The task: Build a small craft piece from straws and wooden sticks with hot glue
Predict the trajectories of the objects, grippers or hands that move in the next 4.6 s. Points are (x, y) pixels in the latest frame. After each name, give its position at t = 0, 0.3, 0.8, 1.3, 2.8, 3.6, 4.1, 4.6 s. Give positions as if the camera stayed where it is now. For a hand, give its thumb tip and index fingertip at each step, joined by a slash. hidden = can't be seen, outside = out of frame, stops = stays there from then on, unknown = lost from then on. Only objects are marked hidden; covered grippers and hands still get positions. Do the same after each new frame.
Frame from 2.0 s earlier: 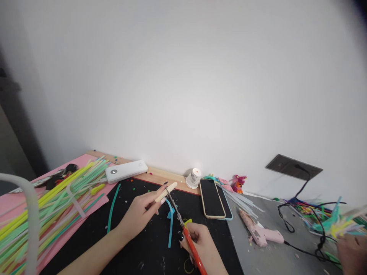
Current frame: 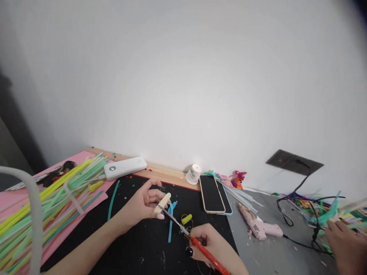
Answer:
scissors with red and yellow handles: (189, 235) (186, 234) (188, 231) (199, 216) (194, 208) stops
wooden craft stick: (163, 203) (161, 199) (155, 185) (154, 190) (174, 213) (175, 212) stops
left hand: (164, 217)/(160, 188) (164, 208)/(158, 186) (158, 191)/(150, 176) (160, 191)/(150, 180) (174, 225)/(174, 208) (174, 215)/(170, 215) (175, 216)/(171, 214) (175, 215)/(171, 211)
right hand: (184, 253)/(203, 249) (182, 261)/(194, 253) (188, 253)/(194, 250) (192, 228)/(203, 228) (181, 211)/(184, 224) (184, 212)/(177, 219) (188, 212)/(179, 215) unknown

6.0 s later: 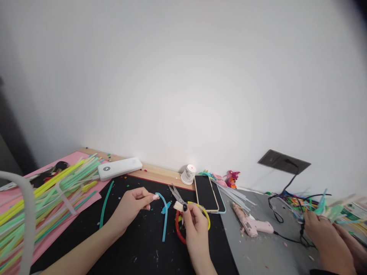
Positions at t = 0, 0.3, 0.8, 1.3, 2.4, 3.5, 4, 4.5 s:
wooden craft stick: (179, 206) (178, 207) (176, 212) (175, 215) (169, 219) (167, 223) (164, 222) (164, 218)
left hand: (159, 195)/(149, 204) (156, 190)/(148, 203) (163, 215)/(168, 202) (161, 203)/(155, 215) (167, 222)/(168, 218) (169, 222)/(163, 227) (165, 211)/(157, 225) (158, 196)/(149, 208)
right hand: (186, 208)/(184, 217) (185, 209)/(183, 219) (184, 210)/(185, 225) (183, 211)/(183, 226) (176, 214)/(177, 228) (169, 222)/(171, 233) (168, 222)/(170, 234) (172, 217)/(173, 228)

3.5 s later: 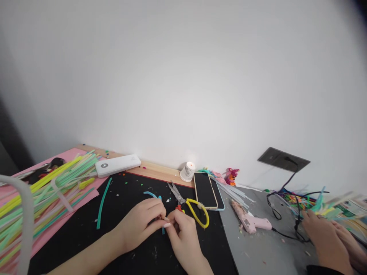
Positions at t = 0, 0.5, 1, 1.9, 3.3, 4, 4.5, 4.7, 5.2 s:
scissors with red and yellow handles: (184, 202) (184, 202) (184, 202) (184, 202) (184, 202) (184, 202) (183, 205) (183, 205) (165, 186)
wooden craft stick: (166, 220) (163, 219) (163, 215) (165, 214) (165, 212) (165, 208) (161, 197) (157, 194) (151, 190)
left hand: (168, 219)/(162, 224) (164, 209)/(156, 222) (157, 193)/(148, 205) (166, 213)/(165, 220) (165, 216)/(169, 213) (164, 211)/(168, 211) (161, 197)/(163, 197) (159, 194)/(160, 193) (154, 190)/(155, 190)
right hand: (168, 219)/(170, 230) (167, 219)/(169, 231) (171, 214)/(172, 225) (173, 214)/(173, 226) (173, 212)/(173, 223) (178, 209)/(173, 218) (192, 222)/(189, 204) (195, 224)/(190, 203) (181, 191)/(172, 180)

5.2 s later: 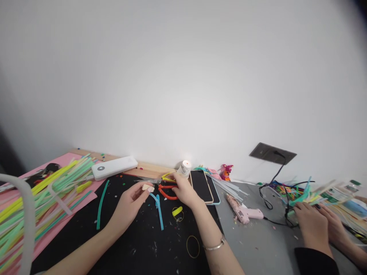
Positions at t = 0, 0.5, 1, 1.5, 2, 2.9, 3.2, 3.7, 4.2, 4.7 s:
wooden craft stick: (148, 188) (159, 196) (162, 202) (158, 202) (161, 206) (165, 211) (172, 207) (169, 213) stops
small folded yellow straw piece: (177, 211) (178, 211) (164, 204) (159, 203) (161, 206) (165, 207) (173, 203) (171, 206) stops
left hand: (151, 188)/(152, 188) (161, 199)/(161, 203) (164, 209)/(162, 207) (163, 208)/(162, 200) (166, 210)/(160, 207) (164, 209)/(165, 211) (161, 210)/(165, 200) (153, 192)/(144, 204) (152, 200)/(159, 199) (158, 200)/(163, 197)
right hand: (178, 188)/(168, 178) (184, 212)/(177, 210) (168, 210)/(167, 206) (168, 212)/(160, 209) (164, 212)/(162, 209) (166, 216)/(167, 209) (177, 209)/(175, 206) (181, 205)/(177, 207) (171, 212)/(167, 214) (176, 204)/(172, 207)

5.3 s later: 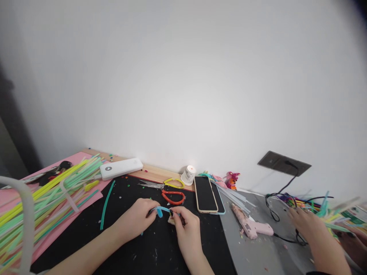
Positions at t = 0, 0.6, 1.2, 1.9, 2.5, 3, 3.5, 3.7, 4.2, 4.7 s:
folded blue straw: (161, 211) (161, 219) (160, 209) (152, 192) (165, 213) (164, 211) (168, 219) (167, 222) (167, 221) (168, 217)
left hand: (157, 209)/(162, 216) (165, 203)/(167, 203) (159, 193)/(159, 199) (146, 187)/(148, 183) (165, 203)/(165, 204) (167, 207)/(158, 220) (163, 225)/(152, 235) (162, 229)/(151, 238) (164, 228)/(157, 236) (165, 220)/(171, 222)
right hand: (176, 212)/(169, 213) (175, 211)/(170, 213) (168, 225)/(161, 213) (165, 225)/(158, 231) (169, 215)/(169, 215) (179, 205)/(178, 212) (177, 206)/(177, 216) (174, 209)/(178, 214) stops

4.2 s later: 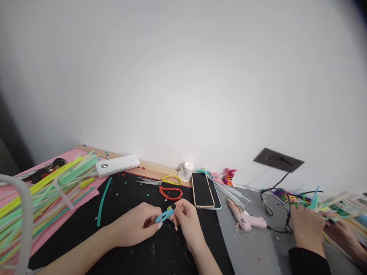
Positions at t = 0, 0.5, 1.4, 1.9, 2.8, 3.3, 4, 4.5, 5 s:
left hand: (162, 223)/(155, 231) (162, 216)/(168, 218) (161, 214)/(153, 224) (160, 210)/(151, 223) (162, 210)/(161, 219) (166, 211)/(160, 214) (165, 205)/(163, 206) (165, 204)/(160, 209) (161, 207)/(168, 206)
right hand: (173, 203)/(174, 210) (174, 205)/(175, 212) (175, 204)/(174, 207) (175, 204)/(174, 200) (170, 212)/(165, 214) (171, 210)/(167, 213) (166, 209)/(163, 210) (164, 210)/(164, 208) (172, 204)/(172, 212)

